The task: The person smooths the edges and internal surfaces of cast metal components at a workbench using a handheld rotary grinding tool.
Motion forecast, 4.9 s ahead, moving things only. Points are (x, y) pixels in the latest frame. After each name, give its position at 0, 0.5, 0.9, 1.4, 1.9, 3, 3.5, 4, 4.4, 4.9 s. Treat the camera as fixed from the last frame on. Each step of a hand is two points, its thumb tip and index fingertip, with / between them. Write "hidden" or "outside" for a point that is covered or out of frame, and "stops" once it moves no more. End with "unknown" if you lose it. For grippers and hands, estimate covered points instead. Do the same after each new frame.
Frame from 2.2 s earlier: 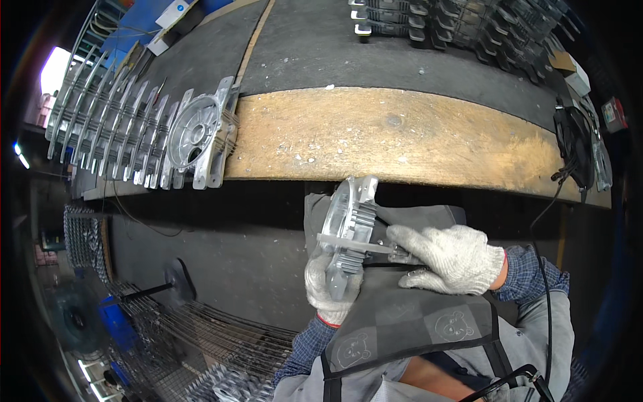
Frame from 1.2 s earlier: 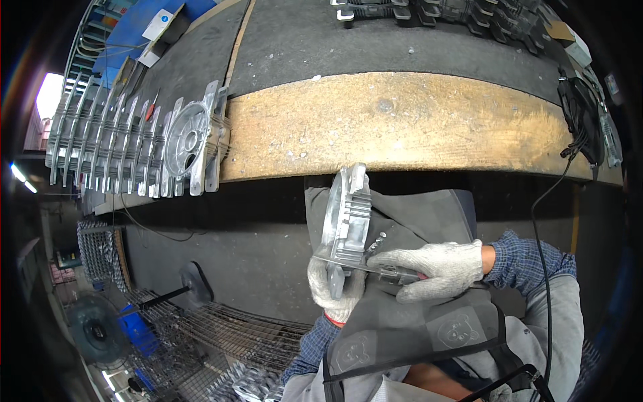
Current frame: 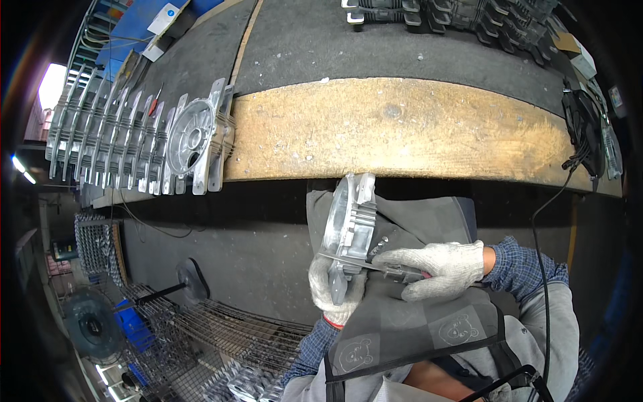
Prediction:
round cast aluminium housing with four lugs: (350, 232) (346, 236) (341, 241) (335, 244) (338, 240) (344, 234) (335, 233) (295, 252) (299, 214) (307, 99)
handheld pneumatic filing tool: (399, 272) (402, 253) (389, 249) (378, 256) (380, 256) (393, 236) (427, 164) (370, 162) (398, 143) (459, 124)
left hand: (363, 263)/(333, 256) (350, 266)/(328, 255) (351, 274)/(320, 257) (348, 274)/(317, 257) (349, 270)/(311, 254) (350, 264)/(310, 249) (338, 260)/(308, 247) (289, 273)/(276, 256) (300, 266)/(274, 221) (357, 129)/(340, 110)
right hand: (403, 299)/(377, 260) (411, 279)/(382, 242) (396, 273)/(370, 241) (389, 284)/(361, 247) (387, 287)/(366, 248) (403, 255)/(380, 236) (416, 186)/(408, 168) (367, 193)/(358, 165) (391, 159)/(383, 147) (453, 128)/(448, 120)

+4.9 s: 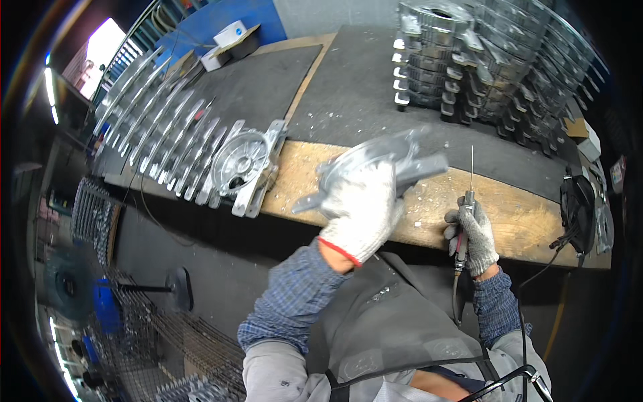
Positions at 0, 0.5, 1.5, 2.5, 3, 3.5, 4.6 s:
round cast aluminium housing with four lugs: (370, 169) (375, 196) (239, 144) (234, 146) stops
round cast aluminium housing with four lugs: (438, 16) (438, 16) (438, 16) (438, 16) (447, 20) outside (390, 193)
handheld pneumatic filing tool: (468, 206) (479, 210) (479, 213) (469, 214) (464, 218) (461, 219) (488, 223)
left hand: (393, 198)/(385, 181) (371, 244)/(371, 231) (261, 152)/(247, 150) (257, 181)/(238, 157) (446, 49)/(460, 14) outside (406, 295)/(413, 281)
right hand: (462, 209)/(460, 201) (468, 214)/(469, 208) (471, 217)/(472, 206) (460, 225)/(462, 211) (457, 228)/(458, 213) (455, 231)/(455, 216) (478, 229)/(482, 218)

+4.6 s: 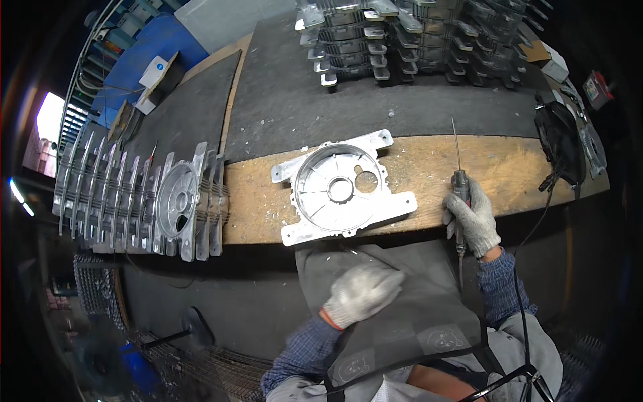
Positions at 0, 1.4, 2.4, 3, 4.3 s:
round cast aluminium housing with four lugs: (341, 188) (353, 208) (346, 230) (348, 229) (353, 226)
handheld pneumatic filing tool: (460, 187) (467, 234) (374, 219) (373, 219) (377, 206)
left hand: (391, 287)/(393, 273) (348, 256)/(341, 243) (329, 278)/(328, 269) (333, 275)/(331, 267) (345, 279)/(340, 268)
right hand: (449, 198)/(452, 181) (455, 252)/(469, 213) (408, 252)/(401, 216) (407, 255)/(410, 228) (405, 245)/(407, 226)

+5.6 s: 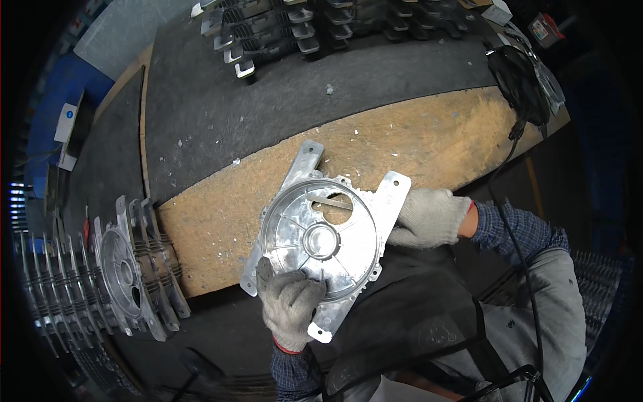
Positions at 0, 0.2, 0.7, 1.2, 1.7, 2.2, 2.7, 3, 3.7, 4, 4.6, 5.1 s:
round cast aluminium housing with four lugs: (321, 240) (317, 239) (295, 352) (308, 304) (312, 309) (312, 301) (311, 304) stops
handheld pneumatic filing tool: (338, 205) (397, 222) (399, 227) (377, 311) (366, 348) (362, 331) (370, 311) (372, 318) (375, 300) (372, 286) (357, 303) (363, 287)
left hand: (329, 296)/(322, 290) (328, 295)/(316, 289) (295, 394)/(280, 379) (324, 334)/(308, 331) (329, 328)/(310, 327) (332, 324)/(313, 325) (327, 334)/(310, 330) (330, 332)/(310, 331) (333, 331)/(314, 328) (329, 333)/(310, 332) (330, 342)/(312, 333) (327, 343)/(310, 335)
right hand: (382, 237)/(379, 214) (401, 249)/(391, 210) (405, 257)/(393, 210) (392, 330)/(353, 289) (388, 358)/(343, 341) (384, 340)/(334, 317) (389, 317)/(354, 306) (388, 324)/(352, 311) (387, 305)/(353, 293) (388, 295)/(354, 283) (371, 308)/(335, 295) (370, 304)/(341, 276)

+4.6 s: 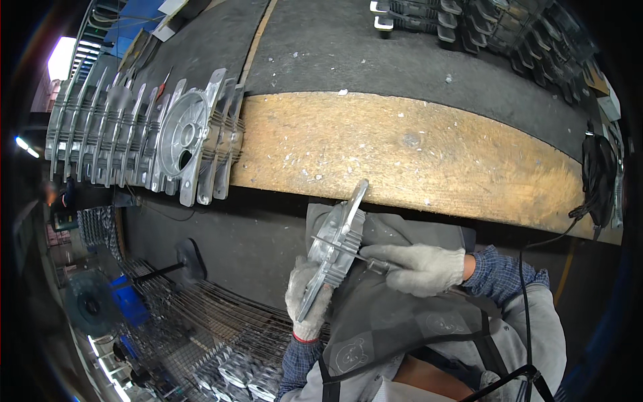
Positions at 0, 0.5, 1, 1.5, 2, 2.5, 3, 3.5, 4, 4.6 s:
handheld pneumatic filing tool: (378, 265) (392, 253) (384, 259) (390, 268) (392, 255) (390, 240) (413, 251) (400, 238) (385, 261) (381, 256)
left hand: (331, 288)/(319, 272) (327, 288)/(317, 273) (328, 287)/(318, 272) (328, 288)/(317, 272) (335, 283)/(323, 268) (338, 276)/(326, 264) (341, 275)/(328, 262) (329, 284)/(315, 269) (329, 288)/(318, 270) (325, 289)/(314, 269)
right hand: (387, 276)/(363, 247) (390, 271)/(377, 235) (383, 282)/(370, 237) (392, 290)/(382, 245) (403, 269)/(383, 251) (390, 250)/(378, 225) (417, 265)/(391, 237) (406, 260)/(387, 216) (401, 272)/(373, 253) (390, 270)/(372, 242)

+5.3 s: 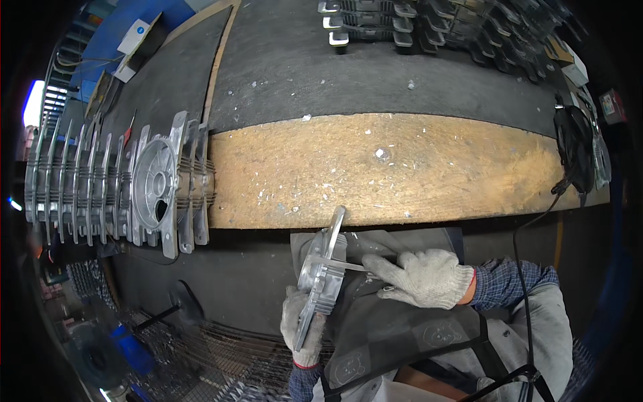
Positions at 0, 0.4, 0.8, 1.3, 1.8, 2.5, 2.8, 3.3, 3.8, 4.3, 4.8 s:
round cast aluminium housing with four lugs: (321, 274) (317, 277) (320, 313) (295, 270) (309, 298) (334, 272) stops
handheld pneumatic filing tool: (377, 272) (386, 222) (388, 230) (368, 215) (327, 236) (382, 310) (402, 325) (383, 322) (404, 320) (395, 320) (381, 318)
left hand: (325, 313)/(312, 299) (314, 319)/(302, 303) (269, 317)/(276, 306) (279, 297)/(223, 290) (320, 310)/(294, 301) (351, 300)/(329, 298) (346, 297)/(322, 299) (345, 297)/(325, 296) (345, 298)/(320, 298) (348, 300)/(323, 299) (351, 300)/(325, 297)
right hand: (384, 299)/(366, 260) (382, 252)/(379, 207) (383, 272)/(367, 226) (356, 252)/(367, 188) (328, 281)/(316, 220) (410, 320)/(389, 299) (411, 345)/(382, 309) (393, 335)/(365, 309) (410, 344)/(387, 306) (402, 343)/(380, 303) (386, 341)/(361, 304)

